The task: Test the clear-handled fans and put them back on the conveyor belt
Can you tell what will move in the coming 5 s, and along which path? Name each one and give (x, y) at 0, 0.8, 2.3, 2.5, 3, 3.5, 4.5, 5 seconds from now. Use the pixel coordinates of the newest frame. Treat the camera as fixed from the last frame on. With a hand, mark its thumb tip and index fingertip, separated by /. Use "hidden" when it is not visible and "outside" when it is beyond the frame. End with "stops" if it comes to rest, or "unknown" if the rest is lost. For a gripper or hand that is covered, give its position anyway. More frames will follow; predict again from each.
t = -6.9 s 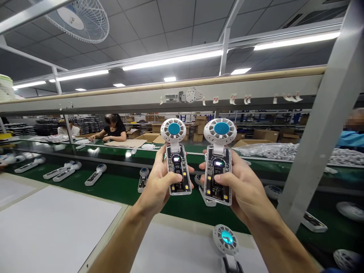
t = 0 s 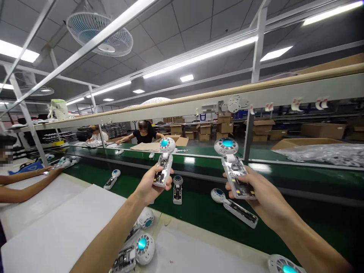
clear-handled white fan: (164, 162) (197, 173) (201, 176) (202, 176) (188, 194) (200, 186) (188, 191) (188, 191)
clear-handled white fan: (234, 168) (250, 179) (247, 181) (247, 181) (273, 186) (300, 192) (213, 199) (213, 199)
clear-handled white fan: (178, 190) (178, 190) (178, 190) (178, 190) (178, 190) (178, 190) (128, 173) (138, 175)
clear-handled white fan: (234, 208) (234, 208) (234, 208) (234, 208) (234, 208) (234, 208) (152, 183) (158, 192)
left hand: (164, 166)/(169, 166) (209, 191)/(194, 163) (214, 191)/(198, 167) (214, 192)/(198, 167) (198, 182)/(190, 182) (218, 188)/(213, 186) (134, 175)/(130, 173) unknown
right hand: (236, 174)/(228, 170) (254, 192)/(249, 169) (245, 196)/(240, 170) (245, 196)/(240, 169) unknown

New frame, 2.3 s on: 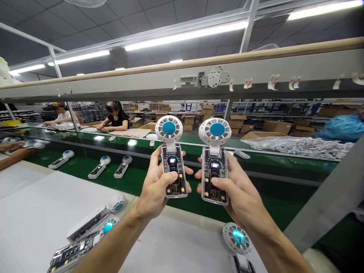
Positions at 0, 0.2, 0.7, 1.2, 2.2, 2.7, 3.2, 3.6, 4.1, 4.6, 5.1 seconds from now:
clear-handled white fan: (172, 157) (172, 157) (155, 175) (172, 170) (94, 169) stops
clear-handled white fan: (215, 161) (215, 161) (235, 167) (257, 173) (107, 178) stops
clear-handled white fan: (123, 167) (123, 167) (123, 167) (123, 167) (100, 157) (104, 159) (117, 163) hidden hidden hidden hidden
clear-handled white fan: (210, 184) (210, 184) (210, 184) (210, 184) (127, 167) (132, 175) (193, 157) (245, 171) (250, 165) (243, 170) (253, 171)
left hand: (180, 170)/(170, 147) (180, 171)/(169, 147) (164, 160)/(157, 162) (189, 169)/(185, 167) (108, 159)/(103, 157) unknown

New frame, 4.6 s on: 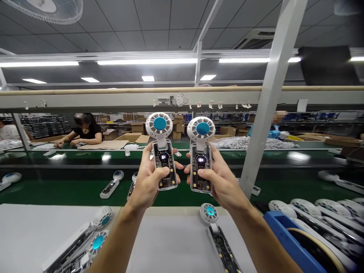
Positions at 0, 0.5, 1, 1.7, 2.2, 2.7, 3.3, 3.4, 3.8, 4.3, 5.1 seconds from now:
clear-handled white fan: (163, 151) (164, 156) (165, 145) (174, 152) (127, 161) (168, 153) (156, 178) (153, 179) (142, 181) stops
clear-handled white fan: (201, 154) (206, 154) (201, 152) (202, 151) (212, 155) (218, 158) (205, 179) (213, 188) (196, 181) stops
clear-handled white fan: (228, 179) (228, 179) (228, 179) (228, 179) (228, 179) (228, 179) (228, 179) (228, 179) (147, 180) (149, 173) (168, 160)
clear-handled white fan: (253, 190) (253, 190) (253, 190) (253, 190) (253, 190) (253, 190) (253, 190) (253, 190) (181, 183) (182, 174) (196, 152)
left hand: (171, 167)/(161, 144) (173, 167)/(162, 145) (171, 162)/(161, 146) (168, 154)/(166, 155) (134, 151)/(131, 155) (154, 166)/(146, 159) (147, 179)/(142, 179) (143, 181)/(138, 178) (151, 185)/(146, 182) (151, 172)/(151, 174) (182, 166)/(169, 150)

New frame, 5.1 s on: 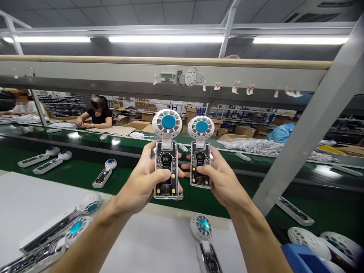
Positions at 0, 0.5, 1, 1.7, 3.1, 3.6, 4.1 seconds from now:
clear-handled white fan: (167, 155) (164, 151) hidden hidden hidden (105, 160) (136, 160)
left hand: (176, 169)/(166, 143) (173, 165)/(165, 141) (174, 166)/(165, 141) (176, 171)/(164, 140) (172, 164)/(165, 144) (145, 148)/(140, 152) (155, 153)/(148, 154)
right hand: (195, 165)/(197, 144) (188, 167)/(192, 139) (188, 168)/(194, 139) (190, 171)/(193, 139) (192, 166)/(197, 140) unknown

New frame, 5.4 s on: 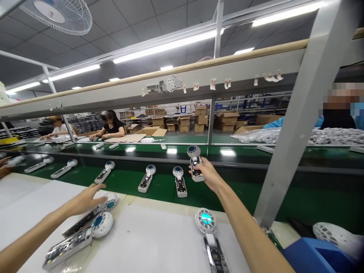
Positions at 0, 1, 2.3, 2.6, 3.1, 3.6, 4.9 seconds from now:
clear-handled white fan: (196, 163) (149, 184) stops
clear-handled white fan: (91, 216) (104, 167) (149, 146) (148, 146) (147, 146) (147, 145) (149, 158)
clear-handled white fan: (180, 182) hidden (134, 145) (122, 146) (114, 143) (106, 140) (120, 150)
left hand: (108, 195)/(106, 187) (115, 172)/(115, 161) (160, 157)/(157, 140) (158, 157)/(156, 140) (158, 156)/(155, 141) (159, 159)/(154, 141) (161, 153)/(157, 149)

